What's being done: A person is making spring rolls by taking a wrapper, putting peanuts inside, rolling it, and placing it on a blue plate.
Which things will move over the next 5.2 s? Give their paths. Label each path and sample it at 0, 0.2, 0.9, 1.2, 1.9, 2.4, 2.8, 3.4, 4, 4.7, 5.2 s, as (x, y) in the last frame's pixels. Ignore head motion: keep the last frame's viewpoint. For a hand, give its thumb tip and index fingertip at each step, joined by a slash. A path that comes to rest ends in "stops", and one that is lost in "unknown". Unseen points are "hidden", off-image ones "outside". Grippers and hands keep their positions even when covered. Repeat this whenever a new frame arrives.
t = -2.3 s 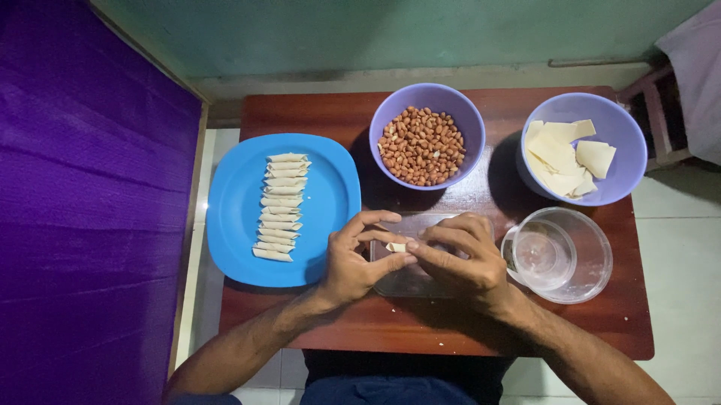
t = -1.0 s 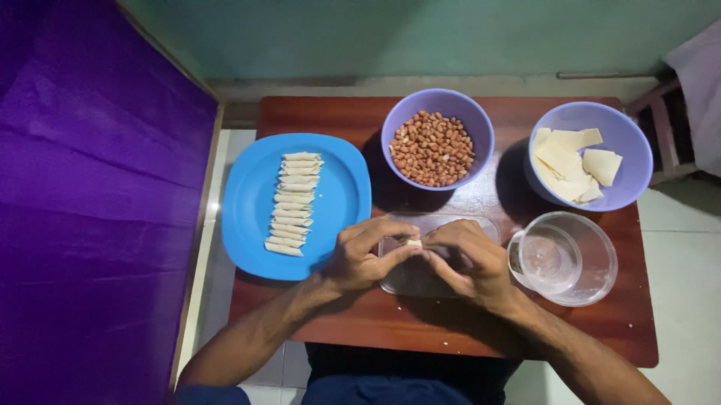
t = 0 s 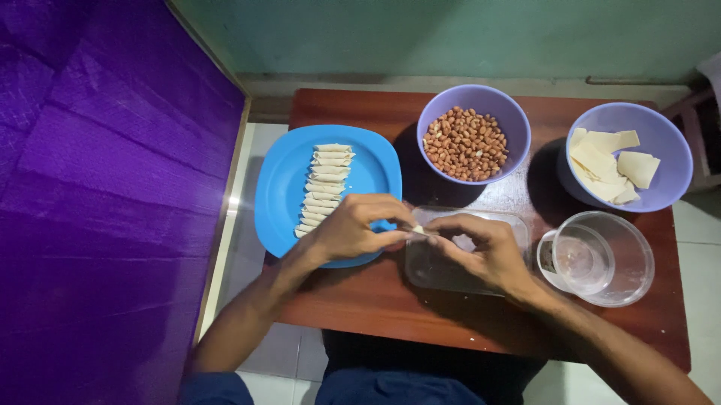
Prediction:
small rolled spring roll: (418, 230) (377, 212) (329, 181) (329, 182) (334, 171) stops
small stack of square wrappers: hidden hidden hidden hidden hidden hidden hidden hidden (633, 139) (667, 134) (681, 147)
left hand: (411, 235)/(416, 227) (365, 216)/(371, 211) (313, 186)/(318, 177) (312, 184)/(315, 175) (324, 179)/(327, 172) (477, 182)/(488, 156) (482, 185)/(509, 143) (465, 159)/(488, 137) (477, 158)/(493, 128) (507, 137)/(507, 121) (581, 145)/(584, 122)
right hand: (432, 240)/(427, 226) (387, 225)/(386, 215) (341, 192)/(339, 176) (340, 190)/(342, 177) (352, 211)/(356, 205) (582, 214)/(567, 187) (677, 175)/(671, 143) (597, 189)/(616, 160) (666, 133)/(639, 136) (709, 127)/(688, 146) outside/(676, 130)

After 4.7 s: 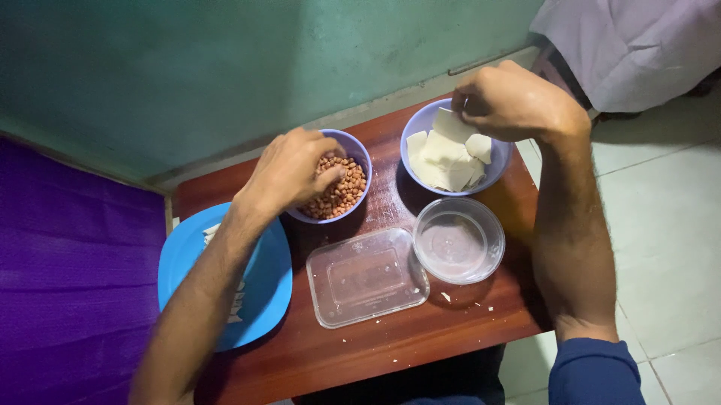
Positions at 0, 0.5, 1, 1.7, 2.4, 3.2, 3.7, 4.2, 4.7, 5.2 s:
small stack of square wrappers: (453, 126) (472, 130) (483, 135) (480, 130) (484, 127) (461, 130) (450, 127) (443, 125) (425, 132) (431, 130)
left hand: (341, 171)/(339, 157) (413, 151)/(407, 131) (434, 160)/(436, 145) (435, 191)/(437, 156) (449, 152)/(445, 143) (436, 135)/(432, 141) (443, 118)/(445, 123) (437, 142)/(440, 112) (418, 132)/(426, 112) (421, 131)/(420, 103)
right hand: (476, 111)/(474, 129) (495, 116)/(465, 117) (501, 121)/(478, 118) (496, 113)/(474, 115) (499, 104)/(482, 111) (480, 116)/(459, 117) (450, 147)/(448, 122) (449, 116)/(469, 114) (480, 111)/(473, 118) (456, 141)/(426, 109)

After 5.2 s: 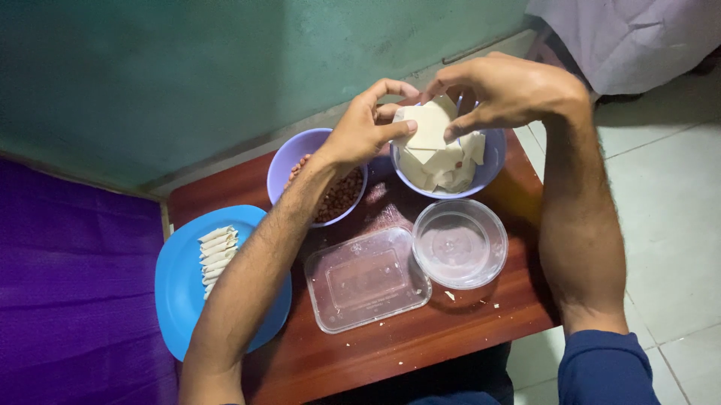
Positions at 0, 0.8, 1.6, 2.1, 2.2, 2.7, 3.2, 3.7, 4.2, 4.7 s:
small stack of square wrappers: (426, 126) (445, 128) (444, 120) (415, 137) (416, 137) (413, 125) (418, 121) (407, 120) stops
left hand: (415, 128)/(414, 98) (433, 139)/(426, 120) (435, 136)/(428, 108) (415, 133)/(422, 121) (414, 128)/(420, 120) (407, 119)/(402, 92) (406, 128)/(405, 86) (413, 127)/(404, 92) (416, 123)/(397, 87) (416, 129)/(405, 85)
right hand: (453, 137)/(420, 105) (452, 121)/(433, 107) (448, 103)/(430, 89) (455, 89)/(441, 80) (459, 89)/(443, 80) (443, 125)/(429, 104) (432, 122)/(424, 99) (421, 121)/(417, 92) (425, 144)/(395, 93) (428, 118)/(417, 90)

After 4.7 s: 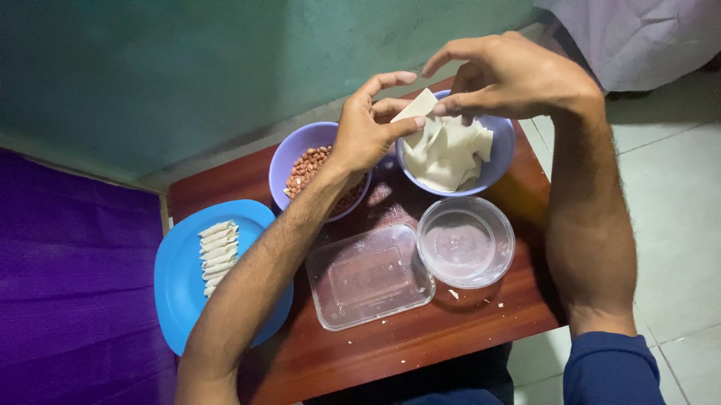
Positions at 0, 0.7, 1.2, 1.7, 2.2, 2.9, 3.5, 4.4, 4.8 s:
small stack of square wrappers: (417, 114) (435, 126) (409, 139) (416, 149) (443, 137) hidden hidden hidden hidden
left hand: (424, 125)/(414, 79) (430, 129)/(434, 106) (411, 139)/(409, 122) (413, 151)/(420, 119) (438, 149)/(453, 116) (469, 186)/(457, 148) (443, 153)/(462, 121) (447, 147)/(422, 126) (421, 137)/(421, 121)
right hand: (437, 114)/(426, 85) (441, 100)/(444, 103) (441, 158)/(430, 142) (433, 161)/(430, 142) (474, 105)/(469, 97) (458, 108)/(455, 102) (468, 95)/(459, 78) (468, 136)/(442, 139) (465, 164)/(456, 143)

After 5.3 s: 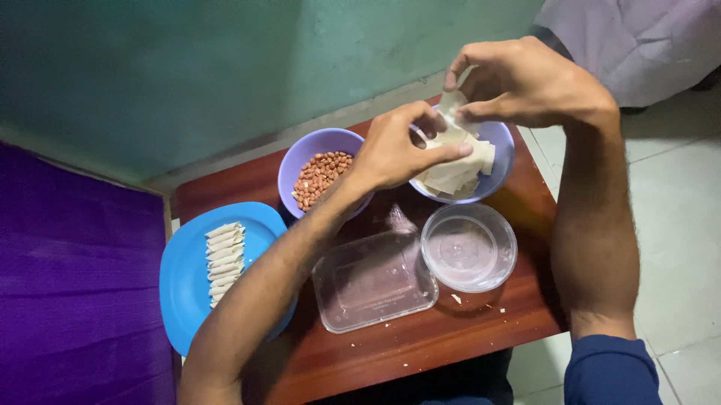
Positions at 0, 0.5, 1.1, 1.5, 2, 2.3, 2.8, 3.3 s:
single thin square wrapper: (453, 109) (378, 138) (352, 162) (345, 174) (340, 175) (318, 208) (304, 224) (312, 227)
left hand: (467, 152)/(444, 135) (367, 152)/(369, 147) (337, 173)/(337, 183) (348, 181)/(343, 174) (325, 194)/(331, 171) (308, 230)/(305, 200) (302, 245)/(260, 200) (280, 229)/(274, 207)
right hand: (466, 117)/(453, 95) (380, 132)/(366, 98) (353, 153)/(346, 150) (349, 168)/(340, 166) (364, 173)/(344, 167) (337, 225)/(318, 210) (325, 235)/(296, 180) (322, 227)/(327, 236)

